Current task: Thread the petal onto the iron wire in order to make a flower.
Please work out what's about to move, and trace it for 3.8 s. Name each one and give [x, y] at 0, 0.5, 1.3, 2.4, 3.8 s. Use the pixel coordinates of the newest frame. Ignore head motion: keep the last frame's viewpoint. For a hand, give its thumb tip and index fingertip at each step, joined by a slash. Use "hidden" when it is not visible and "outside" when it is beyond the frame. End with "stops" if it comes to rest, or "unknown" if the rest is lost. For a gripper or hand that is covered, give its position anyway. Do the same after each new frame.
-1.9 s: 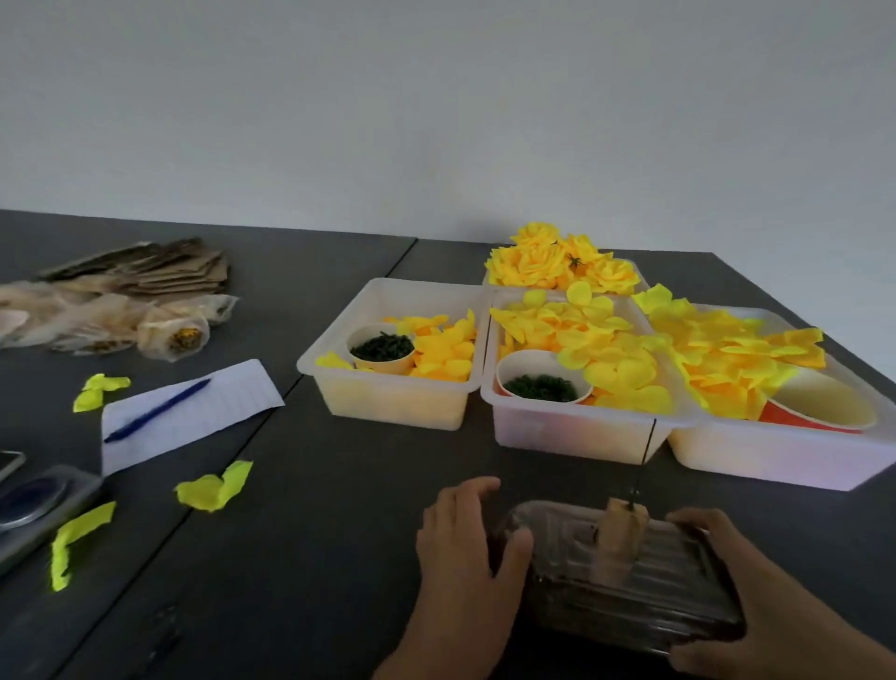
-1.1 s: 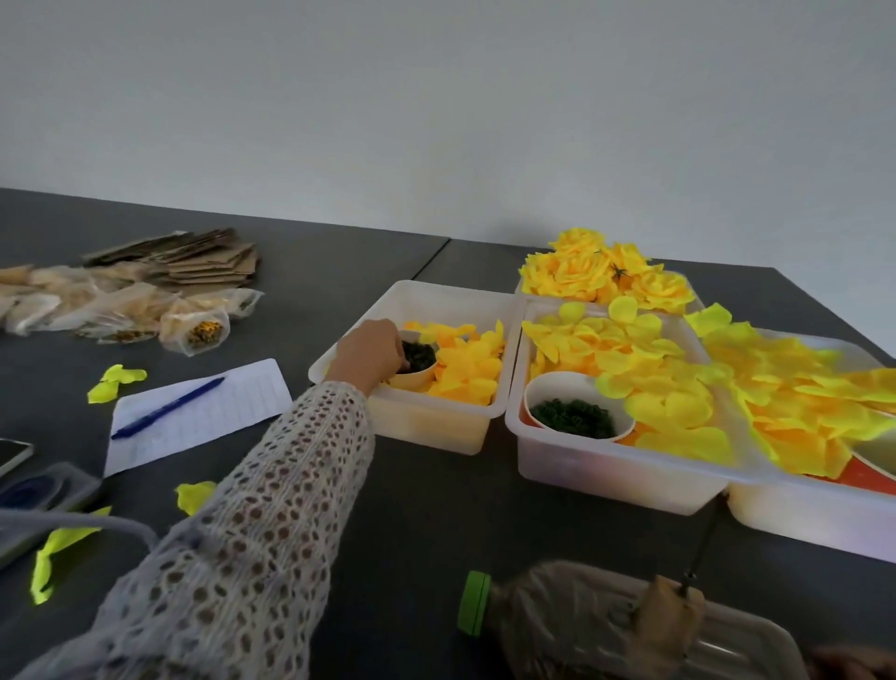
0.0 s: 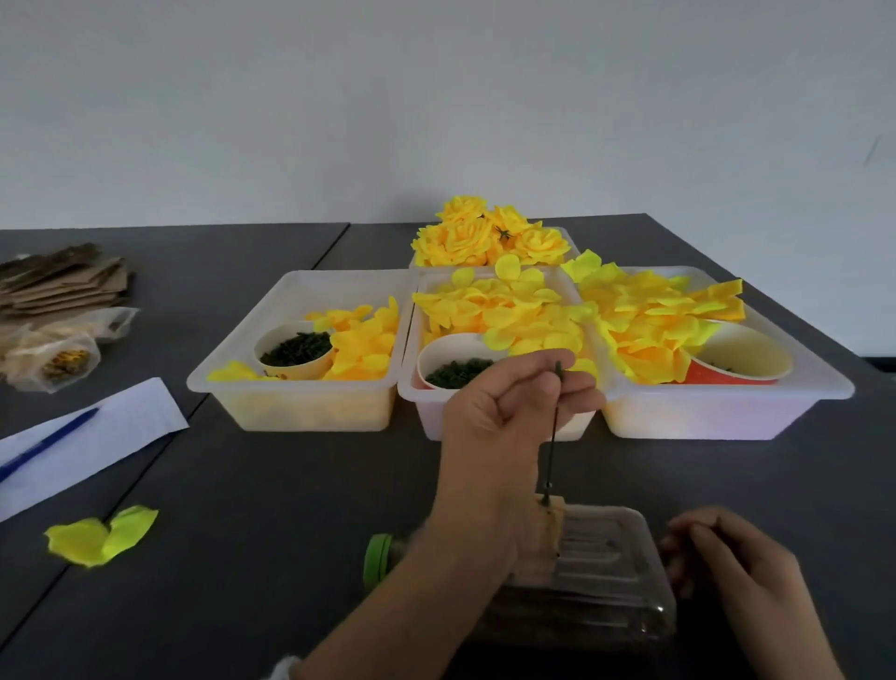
small dark green plastic stem piece: [559, 372] [559, 392] [552, 448] [546, 485] [546, 485]
left hand: [547, 376]/[568, 362] [565, 401]/[571, 391] [561, 452]/[568, 452] [371, 342]/[367, 328] [352, 305]/[344, 314]

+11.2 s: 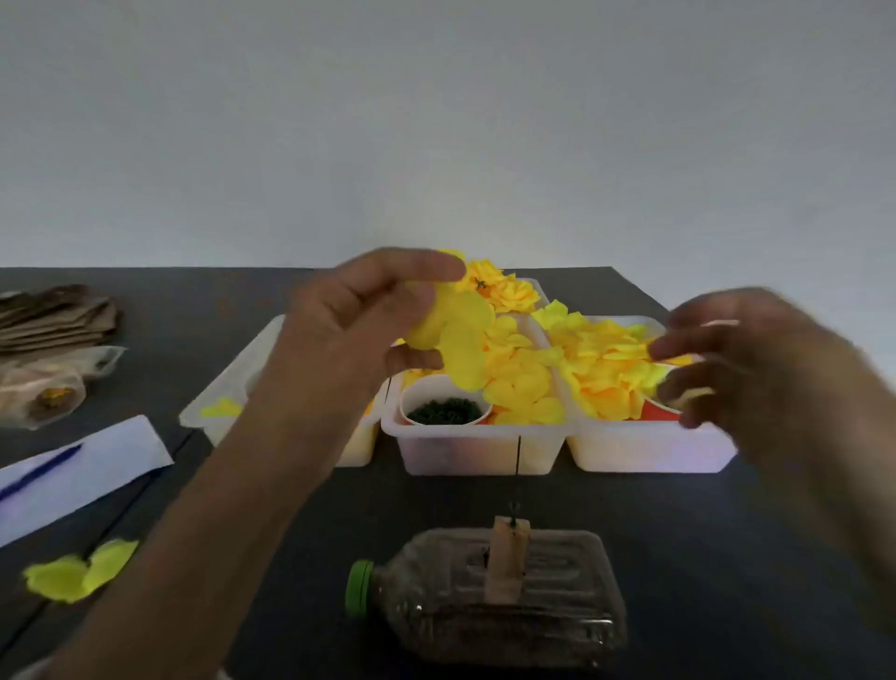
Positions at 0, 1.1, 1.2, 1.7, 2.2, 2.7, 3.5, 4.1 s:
small yellow four-lobed petal: hidden [530, 445] [525, 444] [515, 462] [522, 440] [516, 469] [511, 527] [522, 508]

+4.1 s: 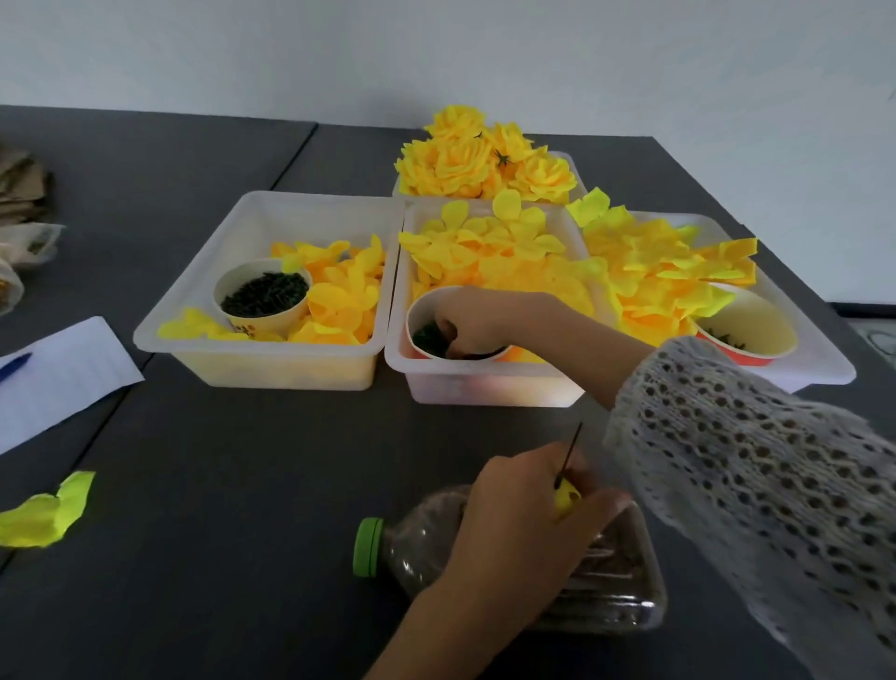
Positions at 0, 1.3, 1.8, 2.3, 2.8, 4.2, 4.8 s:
small yellow four-lobed petal: [566, 496] [562, 496] [561, 496] [564, 496] [562, 498] [553, 514] [553, 517]
round green plastic flower cup: hidden [587, 426] [576, 426] [577, 424] [565, 457] [556, 501] [556, 501]
left hand: [632, 486]/[600, 494] [602, 479]/[573, 495] [600, 477]/[570, 495] [599, 474]/[566, 505] [584, 470]/[561, 500] [601, 512]/[588, 500] [606, 525]/[578, 490]
right hand: [447, 345]/[431, 349] [572, 401]/[560, 395] [566, 407]/[555, 394] [570, 405]/[561, 392] [545, 430]/[550, 427] [567, 401]/[561, 404] [571, 338]/[543, 303]

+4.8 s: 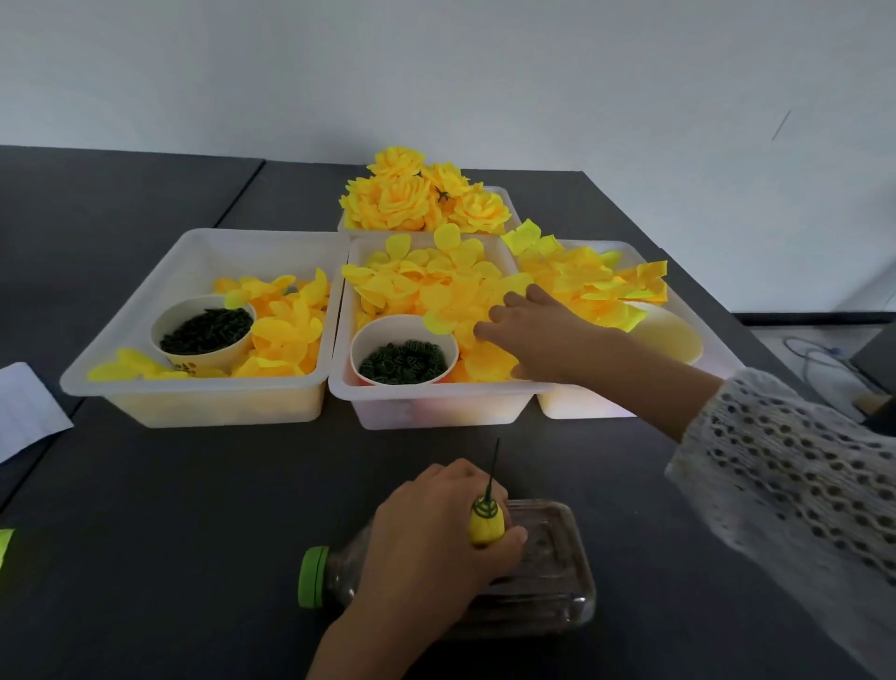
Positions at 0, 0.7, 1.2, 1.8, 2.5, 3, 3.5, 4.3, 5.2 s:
yellow four-lobed petal: hidden [493, 411] [502, 463] [492, 451] [500, 466] [501, 474] [487, 505] [506, 546] [506, 546]
left hand: [537, 528]/[513, 499] [398, 375]/[456, 446] [448, 433]/[447, 478] [431, 444]/[438, 486] [436, 433]/[454, 484] [436, 438]/[444, 484] [444, 479]/[436, 523] [399, 443]/[417, 456] [437, 429]/[442, 484]
right hand: [508, 357]/[481, 326] [531, 360]/[501, 388] [539, 408]/[515, 445] [540, 409]/[520, 451] [553, 414]/[521, 453] [559, 422]/[526, 460] [526, 472]/[541, 532] [486, 296]/[470, 292] [546, 390]/[525, 420]

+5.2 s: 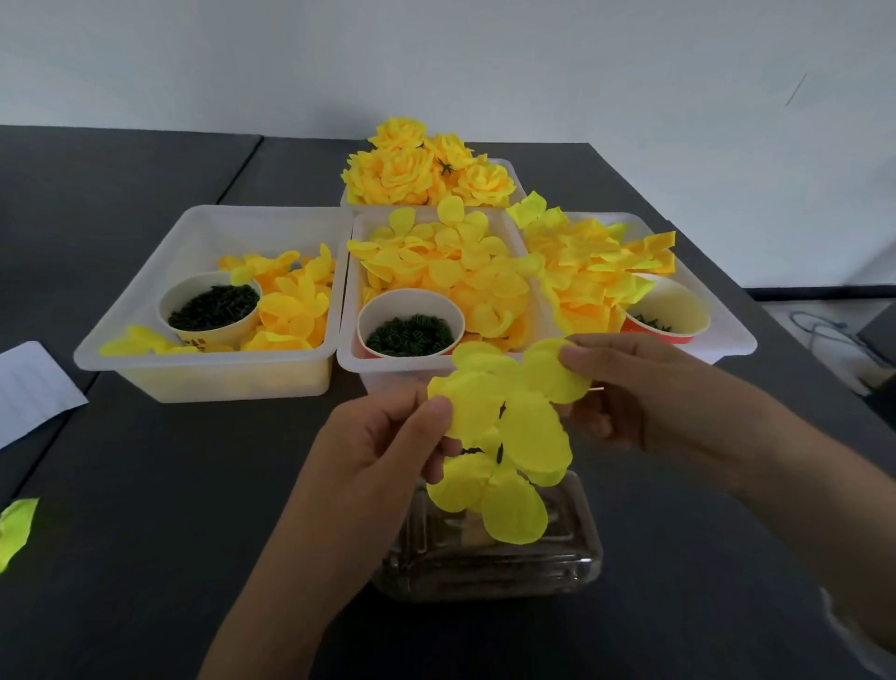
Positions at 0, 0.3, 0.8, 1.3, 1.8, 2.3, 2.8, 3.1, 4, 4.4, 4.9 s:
yellow four-lobed petal: [507, 400] [507, 412] [515, 419] [519, 416] [514, 408] [502, 407] [504, 412] [508, 422] [503, 460] stops
left hand: [449, 393]/[454, 447] [438, 420]/[444, 470] [471, 424]/[460, 493] [478, 469]/[505, 514] [497, 463]/[512, 512] [478, 462]/[503, 496] [463, 457]/[494, 504] [471, 468]/[490, 524] [407, 485]/[431, 537] [410, 448]/[424, 487] [454, 400]/[471, 444]
right hand: [555, 356]/[535, 386] [554, 370]/[548, 417] [557, 366]/[545, 416] [521, 333]/[520, 380] [518, 331]/[527, 381] [510, 335]/[512, 382] [523, 345]/[527, 396] [530, 352]/[534, 402] [571, 338]/[570, 371] [595, 289]/[588, 281] [672, 208]/[664, 216]

